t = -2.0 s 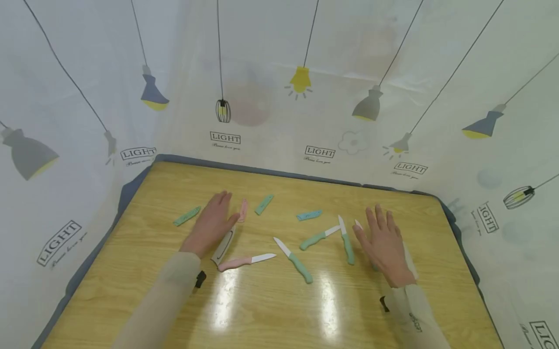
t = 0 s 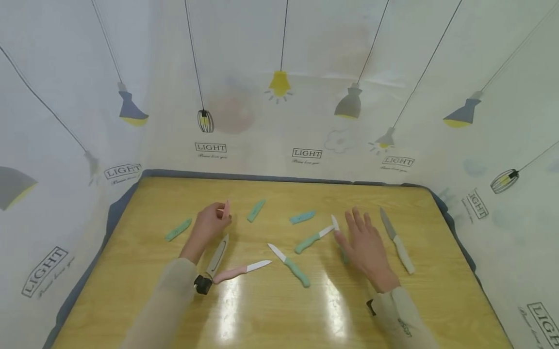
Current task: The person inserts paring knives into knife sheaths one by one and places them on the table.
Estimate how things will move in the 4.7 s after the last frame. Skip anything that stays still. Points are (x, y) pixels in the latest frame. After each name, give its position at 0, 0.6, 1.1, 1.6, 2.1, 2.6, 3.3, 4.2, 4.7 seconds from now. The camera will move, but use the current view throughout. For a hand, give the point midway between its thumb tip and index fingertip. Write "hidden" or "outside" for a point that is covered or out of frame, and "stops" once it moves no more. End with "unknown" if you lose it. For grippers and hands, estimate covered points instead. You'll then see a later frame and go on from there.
pink knife sheath: (226, 210) (223, 208) (223, 211) (218, 213) (217, 214) (215, 215) (216, 215) (219, 215) (222, 216)
pink-handled paring knife: (244, 269) (244, 269) (244, 269) (244, 269) (244, 269) (237, 271) (246, 268) (262, 268) (273, 259)
right hand: (339, 220) (330, 224) (315, 227) (280, 237) (252, 254) (240, 261) (244, 272) (270, 267) (279, 260)

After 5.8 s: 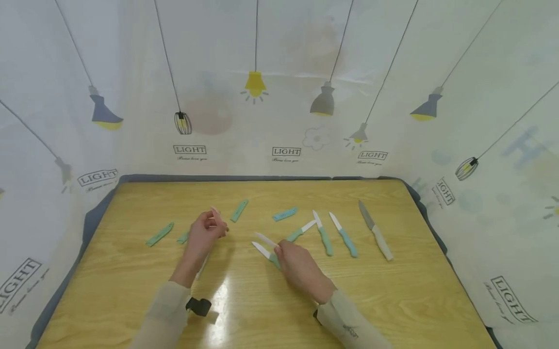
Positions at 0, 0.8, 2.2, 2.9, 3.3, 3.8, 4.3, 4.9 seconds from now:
pink knife sheath: (218, 218) (240, 223) (243, 223) (246, 223) (243, 221) (249, 226) (253, 228) (267, 231)
left hand: (226, 216) (248, 217) (252, 220) (255, 220) (253, 218) (258, 224) (261, 226) (255, 221)
right hand: (277, 248) (281, 246) (272, 251) (267, 246) (269, 246) (265, 244) (266, 242) (274, 246)

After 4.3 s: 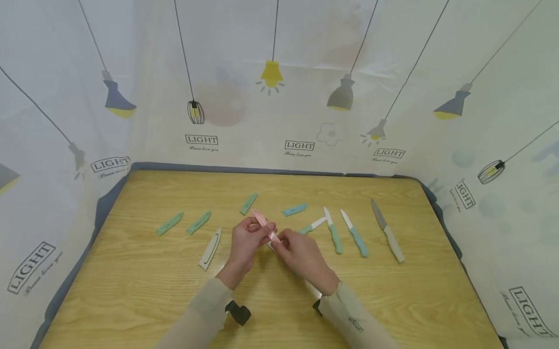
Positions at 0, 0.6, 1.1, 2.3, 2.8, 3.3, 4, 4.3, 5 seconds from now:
pink knife sheath: (263, 223) (277, 226) (317, 223) (373, 234) stops
pink-handled paring knife: (277, 241) (284, 244) (323, 240) (379, 250) stops
left hand: (271, 221) (265, 217) (237, 210) (222, 211) (221, 212) (219, 209) (214, 213) (213, 214) (218, 222)
right hand: (276, 239) (284, 242) (321, 238) (372, 248) (371, 254) (385, 229) (387, 239) (387, 241) (381, 228)

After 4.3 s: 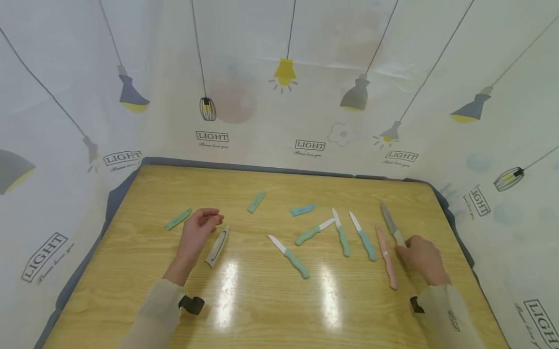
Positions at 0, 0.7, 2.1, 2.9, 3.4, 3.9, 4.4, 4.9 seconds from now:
cream-handled steel knife: (397, 234) (394, 224) (347, 220) (335, 223) (321, 227) (311, 234) (310, 235) (306, 242)
cream knife sheath: (218, 247) (218, 247) (221, 238) (228, 225) (242, 221) (242, 221) (237, 222) (237, 218)
left hand: (222, 212) (226, 220) (224, 235) (239, 213) (244, 204) (240, 204) (240, 200) (235, 199)
right hand: (396, 245) (391, 232) (346, 226) (332, 227) (320, 229) (311, 236) (310, 236) (307, 241)

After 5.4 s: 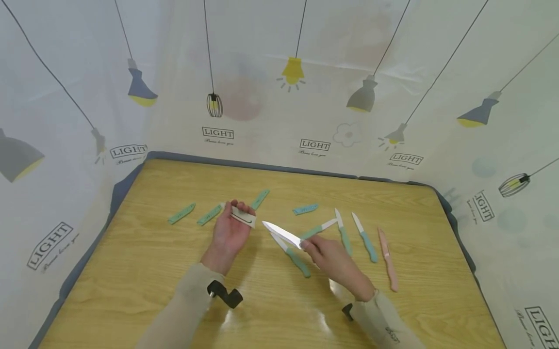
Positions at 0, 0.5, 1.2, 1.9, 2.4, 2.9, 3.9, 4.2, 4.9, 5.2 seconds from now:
cream-handled steel knife: (301, 243) (300, 244) (299, 242) (295, 240) (291, 238) (288, 236) (280, 233) (280, 233) (288, 240) (306, 232)
cream knife sheath: (240, 215) (244, 216) (245, 216) (250, 216) (254, 218) (255, 219) (259, 222) (261, 223) (271, 226) (291, 215)
left hand: (234, 200) (237, 201) (238, 200) (244, 200) (249, 200) (251, 201) (254, 205) (255, 205) (268, 205) (259, 204)
right hand: (303, 244) (301, 245) (301, 242) (296, 239) (293, 239) (289, 237) (281, 232) (280, 232) (288, 239) (307, 233)

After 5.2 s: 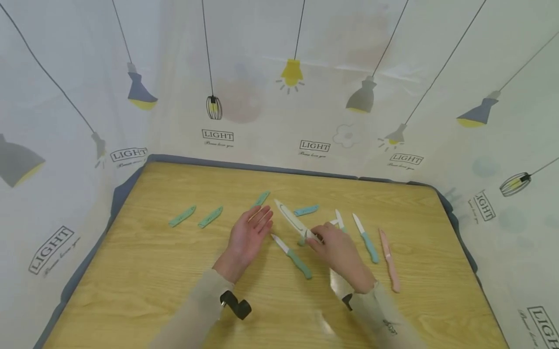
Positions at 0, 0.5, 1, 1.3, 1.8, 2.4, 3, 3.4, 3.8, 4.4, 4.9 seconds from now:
cream-handled steel knife: (307, 234) (367, 235) (393, 245) (402, 251) stops
cream knife sheath: (291, 217) (356, 215) (386, 226) (396, 232) stops
left hand: (260, 206) (239, 207) (222, 208) (214, 208) (205, 206) (204, 204) (242, 200) (261, 202) (266, 196) stops
right hand: (308, 235) (362, 235) (387, 246) (398, 252) (399, 256) (402, 251) (374, 232) (348, 234) (335, 233) (330, 233) (327, 233)

